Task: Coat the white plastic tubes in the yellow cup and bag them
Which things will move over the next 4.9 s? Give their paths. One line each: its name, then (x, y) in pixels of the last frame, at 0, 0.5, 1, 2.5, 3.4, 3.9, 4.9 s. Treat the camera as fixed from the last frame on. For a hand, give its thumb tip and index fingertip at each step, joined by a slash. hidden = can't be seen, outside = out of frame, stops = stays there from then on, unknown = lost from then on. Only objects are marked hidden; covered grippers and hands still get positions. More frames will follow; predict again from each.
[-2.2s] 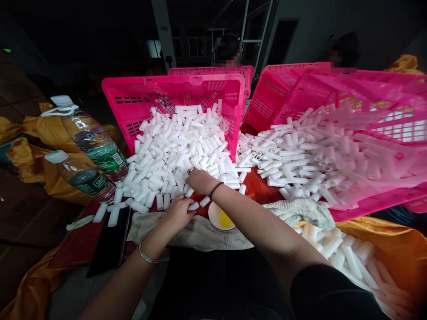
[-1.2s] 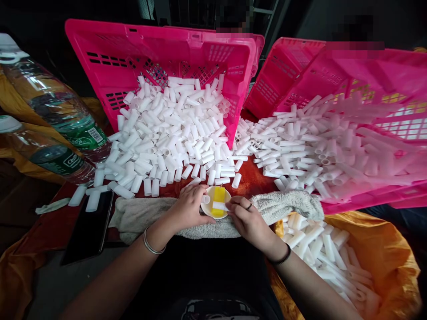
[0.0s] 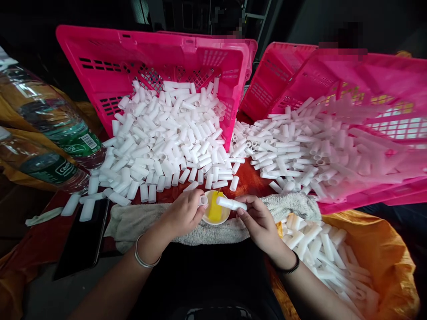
short white plastic tube: (204, 201) (219, 221) hidden hidden hidden hidden hidden
long white plastic tube: (232, 204) (230, 219) hidden hidden hidden hidden hidden
short white plastic tube: hidden hidden hidden (202, 204) (200, 204) (200, 204) (212, 206)
long white plastic tube: hidden hidden hidden (225, 197) (224, 203) (220, 212) (233, 207)
left hand: (207, 207)/(207, 199) (224, 224)/(224, 219) (196, 192)/(198, 186) (213, 228)/(206, 198) (212, 226)/(206, 195) (213, 227)/(205, 195) (210, 208)/(213, 200)
right hand: (237, 209)/(236, 203) (233, 208)/(236, 222) (292, 197)/(295, 199) (232, 203)/(225, 188) (227, 206)/(223, 203) (228, 216)/(222, 213) (233, 208)/(231, 206)

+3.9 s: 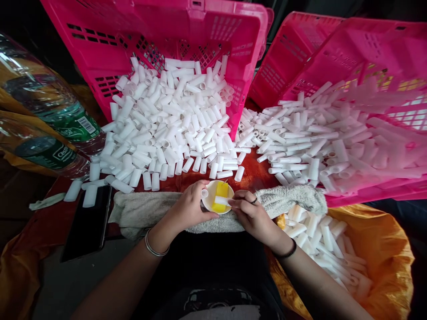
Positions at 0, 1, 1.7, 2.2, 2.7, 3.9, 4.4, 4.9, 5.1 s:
short white plastic tube: (204, 194) (218, 196) (275, 232) hidden hidden hidden hidden hidden hidden
long white plastic tube: (225, 202) (241, 197) (293, 231) hidden hidden hidden hidden hidden hidden
short white plastic tube: hidden hidden hidden hidden (188, 192) (207, 192) stops
long white plastic tube: hidden hidden hidden hidden (232, 191) (229, 198) (226, 203) stops
left hand: (217, 216)/(210, 185) (215, 198)/(219, 190) (211, 214)/(213, 194) (155, 180)/(154, 175) (191, 194)/(191, 192) (220, 219)/(212, 183) (215, 216)/(210, 183) stops
right hand: (233, 206)/(227, 203) (241, 199)/(238, 196) (292, 223)/(294, 228) (247, 148)/(243, 148) (240, 195)/(230, 186) (234, 203)/(229, 196) (233, 205)/(227, 204) (234, 204)/(231, 202) (233, 208)/(230, 207)

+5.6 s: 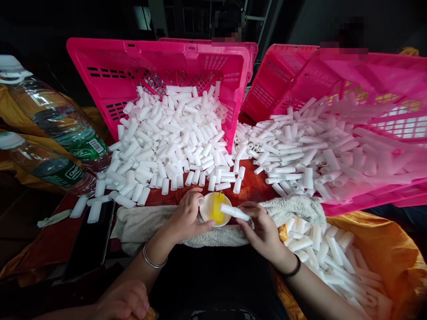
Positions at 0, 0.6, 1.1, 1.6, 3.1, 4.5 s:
short white plastic tube: (202, 202) (222, 216) (240, 245) hidden hidden hidden
long white plastic tube: (236, 213) (237, 217) (250, 244) hidden hidden hidden
long white plastic tube: hidden hidden hidden hidden (224, 206) (224, 218)
left hand: (211, 218)/(204, 199) (222, 218)/(222, 209) (247, 256)/(248, 254) (175, 185)/(174, 181) (215, 232)/(210, 199) (213, 228)/(208, 199)
right hand: (241, 218)/(241, 214) (237, 215)/(234, 214) (249, 230)/(251, 246) (313, 212)/(317, 205) (231, 210)/(225, 207) (230, 221)/(226, 216)

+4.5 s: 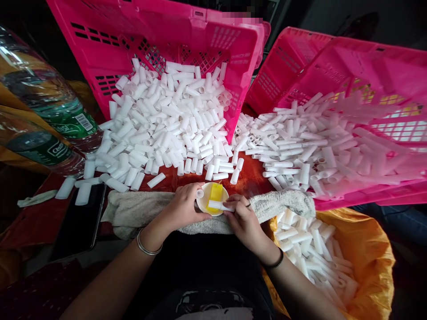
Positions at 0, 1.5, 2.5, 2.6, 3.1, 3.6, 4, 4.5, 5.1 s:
paper cup with yellow sponge: (213, 199) (228, 204) (213, 199) stops
short white plastic tube: (200, 194) (254, 248) hidden hidden hidden hidden hidden hidden hidden
long white plastic tube: (221, 206) (274, 250) hidden hidden hidden hidden hidden hidden hidden
thin wooden stick: hidden hidden hidden hidden hidden (224, 182) (218, 185) (235, 189) (218, 185)
orange sack of tubes: (330, 264) (330, 264) (326, 269) (335, 275) (323, 256) stops
left hand: (208, 216)/(205, 187) (269, 256)/(259, 262) (208, 217)/(207, 180) (207, 217)/(207, 180) (209, 216)/(206, 179) (209, 216)/(205, 178) (209, 217)/(206, 178) (208, 216)/(206, 178) (173, 182)/(175, 169)
right hand: (226, 210)/(223, 205) (272, 229)/(278, 254) (270, 262)/(269, 262) (268, 244)/(265, 237) (216, 182)/(214, 184) (224, 181)/(220, 186) (220, 183)/(217, 186) (243, 183)/(239, 189) (230, 182)/(226, 186)

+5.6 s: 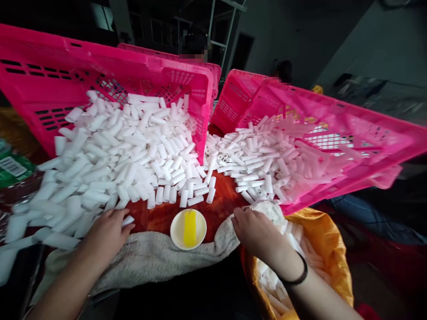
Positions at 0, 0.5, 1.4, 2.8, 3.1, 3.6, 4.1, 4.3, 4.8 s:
short white plastic tube: (125, 221) (139, 220) (174, 226) (174, 226) (174, 226) (174, 227) (175, 231) (178, 241) (190, 258)
long white plastic tube: hidden hidden (195, 219) (196, 220) (195, 221) (202, 219) (211, 221) (206, 235) (205, 251)
left hand: (131, 217)/(131, 213) (146, 222)/(144, 208) (187, 253)/(181, 217) (188, 252)/(181, 218) (189, 253)/(181, 215) (189, 253)/(181, 216) (178, 234)/(182, 224) (183, 243)/(186, 229) (193, 263)/(192, 257)
right hand: (231, 221)/(229, 223) (243, 187)/(240, 188) (204, 221)/(196, 218) (200, 222)/(198, 220) (201, 222)/(198, 220) (211, 225)/(203, 226) (216, 229)/(214, 220) (211, 242)/(206, 231) (203, 241)/(205, 246)

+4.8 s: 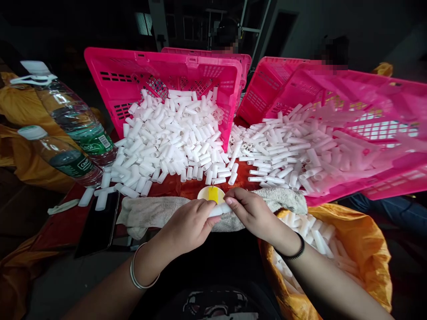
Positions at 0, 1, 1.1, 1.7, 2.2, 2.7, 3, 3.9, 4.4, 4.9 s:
short white plastic tube: hidden hidden (134, 194) (189, 209) (197, 199) (202, 196) (202, 196) (201, 196) (197, 189) (217, 202)
long white plastic tube: hidden hidden hidden hidden (235, 192) (220, 194) (221, 196) (218, 196) (228, 189) (230, 199)
left hand: (217, 215)/(216, 214) (125, 197)/(139, 194) (127, 195)/(139, 194) (181, 213)/(195, 207) (207, 220)/(200, 196) (210, 219)/(206, 190) (210, 219)/(206, 190) (210, 219)/(205, 190) (200, 191)/(202, 188) (219, 205)/(218, 201)

